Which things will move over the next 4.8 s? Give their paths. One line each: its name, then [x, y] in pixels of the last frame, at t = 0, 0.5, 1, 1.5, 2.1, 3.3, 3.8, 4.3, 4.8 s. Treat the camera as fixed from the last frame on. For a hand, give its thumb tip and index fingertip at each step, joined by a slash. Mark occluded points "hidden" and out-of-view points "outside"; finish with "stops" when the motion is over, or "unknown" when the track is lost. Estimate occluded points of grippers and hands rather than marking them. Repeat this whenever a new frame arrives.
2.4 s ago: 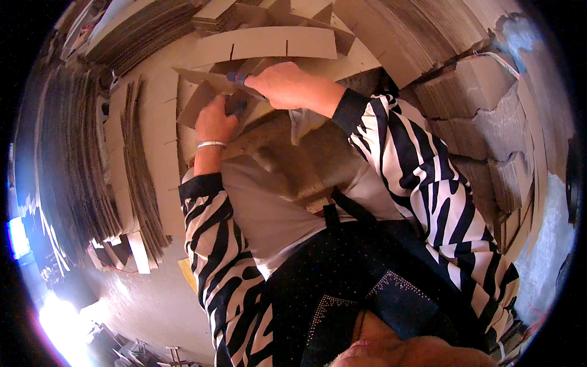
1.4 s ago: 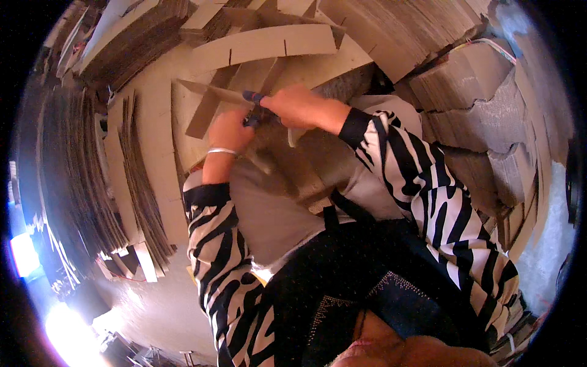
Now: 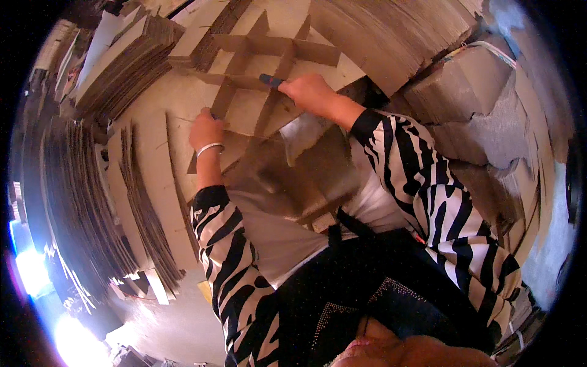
long slotted cardboard strip: [223, 96] [248, 79] [166, 168] [125, 211] [122, 204] stops
long slotted cardboard strip: [271, 103] [259, 89] hidden hidden hidden hidden hidden hidden hidden
short slotted cardboard strip: [273, 47] [263, 37] [133, 86] hidden hidden hidden hidden hidden hidden
short slotted cardboard strip: [252, 83] [257, 70] hidden hidden hidden hidden hidden hidden hidden
short slotted cardboard strip: hidden [357, 44] [348, 45] [341, 22] [257, 81] [223, 107] [239, 97] [216, 110] [232, 70]
long slotted cardboard strip: hidden hidden hidden [168, 190] [164, 163] [252, 136] [258, 137] [251, 138] [259, 113]
long slotted cardboard strip: hidden hidden hidden hidden hidden [163, 188] [164, 189] [214, 145] [219, 122]
left hand: [214, 120]/[209, 116] [261, 126]/[249, 111] [147, 180]/[142, 167] [155, 236]/[145, 227] [175, 163]/[164, 160] [243, 124]/[244, 126] [177, 166]/[167, 159] [204, 136]/[205, 130] [196, 133]/[189, 119]
right hand: [294, 95]/[286, 90] [293, 81]/[285, 75] [389, 70]/[387, 54] [383, 42]/[385, 36] [308, 97]/[293, 87] [285, 106]/[269, 103] [283, 106]/[271, 99] [267, 112]/[255, 110] [281, 79]/[270, 72]

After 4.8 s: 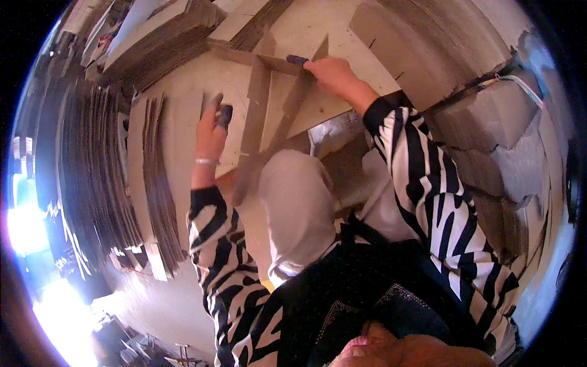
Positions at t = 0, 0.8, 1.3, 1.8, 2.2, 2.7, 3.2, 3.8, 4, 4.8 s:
short slotted cardboard strip: [271, 62] [285, 45] [288, 44] [292, 43] [309, 42] [306, 48] [309, 46] [309, 38] [305, 51] [312, 49]
long slotted cardboard strip: [291, 108] [287, 102] [282, 112] [285, 126] [289, 115] [288, 107] [288, 109] [299, 90] [298, 99] [298, 107]
long slotted cardboard strip: [255, 110] [259, 103] [251, 108] [244, 106] [252, 103] [246, 107] [243, 101] [260, 78] [255, 86] [255, 91]
short slotted cardboard strip: [385, 57] [385, 57] [285, 56] [261, 128] [276, 108] [259, 122] [263, 125] [271, 111] [266, 130] [268, 129]
short slotted cardboard strip: hidden hidden hidden hidden hidden hidden [385, 65] [396, 59] [405, 44] [284, 72]
left hand: [226, 118]/[221, 103] [234, 143]/[233, 138] [231, 144]/[227, 133] [232, 133]/[229, 130] [267, 153]/[265, 146] [262, 156]/[260, 147] [229, 130]/[225, 125] [242, 107]/[237, 100] [234, 116]/[231, 113] [237, 112]/[237, 103]
right hand: [317, 79]/[307, 71] [367, 61]/[366, 48] [308, 63]/[311, 53] [307, 112]/[297, 106] [306, 97]/[296, 92] [317, 131]/[306, 126] [315, 131]/[306, 128] [417, 80]/[422, 63] [413, 54]/[416, 45] [335, 89]/[320, 79]

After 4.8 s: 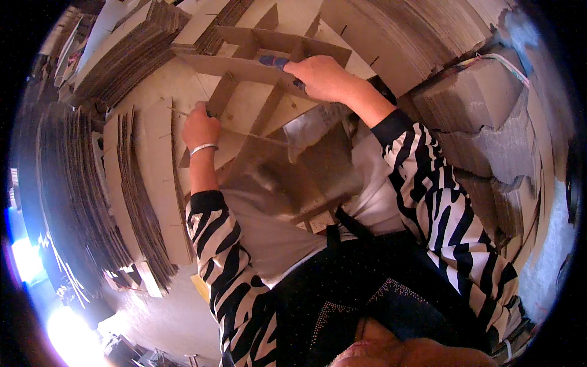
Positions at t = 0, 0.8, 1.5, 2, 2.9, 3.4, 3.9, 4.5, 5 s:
short slotted cardboard strip: [280, 43] [279, 42] [99, 92] hidden hidden hidden hidden hidden hidden
long slotted cardboard strip: [221, 95] [220, 95] [136, 186] [118, 195] [116, 201] stops
short slotted cardboard strip: [249, 71] [255, 82] hidden hidden hidden hidden hidden hidden hidden
short slotted cardboard strip: hidden hidden [366, 39] [353, 8] [203, 95] [223, 105] [233, 92] [214, 102] [223, 106]
long slotted cardboard strip: hidden hidden hidden [170, 182] [205, 147] [243, 137] [254, 133] [249, 136] [254, 132]
long slotted cardboard strip: hidden hidden hidden hidden [158, 187] [158, 187] [166, 177] [217, 149] [211, 144]
long slotted cardboard strip: hidden hidden hidden hidden hidden hidden hidden [208, 124] [228, 129]
left hand: [207, 119]/[206, 108] [192, 122]/[181, 117] [116, 179]/[98, 147] [141, 227]/[131, 215] [194, 144]/[194, 136] [226, 126]/[224, 121] [181, 163]/[174, 154] [207, 143]/[203, 135] [192, 135]/[198, 129]
right hand: [306, 82]/[290, 73] [329, 61]/[322, 54] [401, 68]/[401, 51] [380, 34]/[382, 18] [268, 112]/[262, 109] [276, 107]/[262, 100] [285, 102]/[267, 94] [279, 112]/[261, 107] [284, 110]/[268, 107]

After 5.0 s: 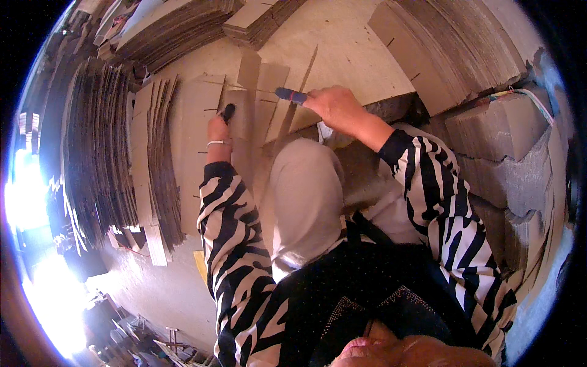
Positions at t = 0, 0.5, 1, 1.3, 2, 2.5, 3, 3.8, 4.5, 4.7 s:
short slotted cardboard strip: [261, 93] [334, 56] [339, 54] [339, 54] [339, 48] [339, 43] [369, 73] [371, 61] [374, 56] [375, 56]
long slotted cardboard strip: [286, 124] [307, 110] [321, 101] [321, 101] [318, 99] [309, 103] [303, 112] [314, 92] [319, 92] [323, 91]
long slotted cardboard strip: [241, 128] [279, 103] [289, 96] [289, 96] [291, 92] [282, 80] [273, 82] [265, 85] stops
long slotted cardboard strip: [264, 115] [248, 121] [180, 144] [139, 172] stops
short slotted cardboard strip: hidden hidden [404, 57] [410, 41] [352, 28] [278, 86] [284, 94] [273, 105] [279, 107] [283, 108]
short slotted cardboard strip: hidden hidden hidden [395, 54] [327, 40] [324, 47] stops
left hand: [225, 116]/[232, 111] [233, 147]/[217, 136] [172, 167]/[169, 157] [140, 174]/[134, 172] [254, 131]/[256, 122] [251, 120]/[251, 113] [241, 118]/[238, 113] [281, 140]/[280, 134] [285, 139]/[284, 134] [287, 139]/[286, 134]
right hand: [321, 106]/[305, 101] [371, 73]/[361, 62] [434, 92]/[435, 72] [442, 76]/[446, 67] [375, 46]/[380, 45] [335, 112]/[334, 104] [335, 113]/[329, 105] [319, 127]/[308, 112] [342, 137]/[328, 122] [348, 137]/[336, 124]

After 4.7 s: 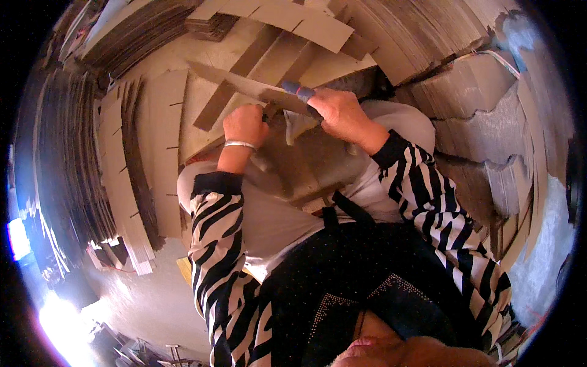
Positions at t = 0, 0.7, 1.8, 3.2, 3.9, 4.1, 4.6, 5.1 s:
short slotted cardboard strip: [341, 37] [329, 30] hidden [304, 28] [303, 28] [302, 25] [292, 4] hidden
long slotted cardboard strip: [291, 76] [293, 76] [281, 76] [284, 81] [281, 84] [281, 84] hidden hidden
long slotted cardboard strip: [237, 73] [239, 73] [238, 59] [241, 61] [242, 62] [240, 62] [271, 90] [71, 138]
short slotted cardboard strip: [252, 89] [253, 92] [237, 96] [250, 98] [247, 101] [245, 99] hidden hidden
short slotted cardboard strip: [286, 17] [286, 17] [275, 6] [290, 30] [288, 40] [288, 43] [290, 28] hidden
short slotted cardboard strip: hidden hidden hidden hidden hidden hidden [360, 23] outside
left hand: [259, 122]/[257, 118] [254, 113]/[253, 104] [216, 88]/[212, 87] [227, 79]/[222, 71] [224, 78]/[221, 71] [198, 85]/[194, 76] [263, 87]/[258, 63] [95, 207]/[84, 186]
right hand: [321, 112]/[307, 100] [321, 121]/[312, 114] [307, 39]/[308, 29] [323, 74]/[315, 66] [320, 74]/[311, 68] [344, 45]/[339, 38] [360, 45]/[363, 32] [408, 40]/[410, 29]

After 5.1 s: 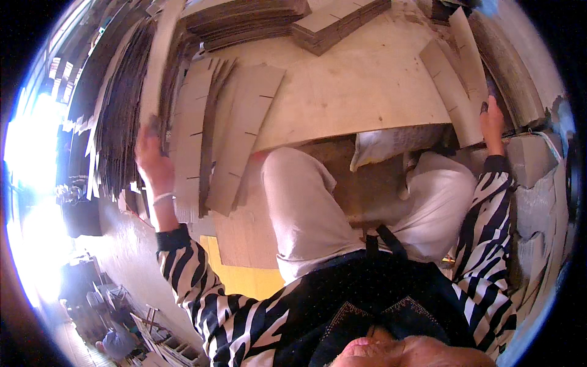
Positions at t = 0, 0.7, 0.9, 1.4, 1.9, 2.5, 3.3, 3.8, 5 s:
long slotted cardboard strip: [158, 78] [175, 130] stops
long slotted cardboard strip: [190, 135] [196, 120] [199, 122] [298, 113] [310, 114] [351, 133] [347, 129] [367, 111] [365, 110]
short slotted cardboard strip: [470, 60] [471, 79] [466, 59] [376, 78] [343, 51] [354, 84] [331, 86] [379, 65] [396, 67]
long slotted cardboard strip: [243, 133] [243, 133] [243, 133] [243, 133] [243, 133] [243, 133] [310, 117] [342, 96] [334, 91]
short slotted cardboard strip: hidden hidden hidden hidden hidden hidden [459, 90] [459, 90] [360, 99]
left hand: [156, 151]/[155, 127] [200, 171]/[187, 156] [195, 174]/[190, 167] [286, 152]/[280, 135] [317, 99]/[315, 100] [345, 113]/[341, 109] [299, 101]/[301, 100] [318, 97]/[312, 83] [299, 113]/[298, 104]
right hand: [482, 106]/[487, 96] [490, 109]/[494, 105] [489, 100]/[492, 89] [414, 105]/[409, 98] [395, 106]/[391, 97] [390, 113]/[383, 103] [374, 116]/[366, 110] [407, 91]/[400, 81] [388, 118]/[386, 103]

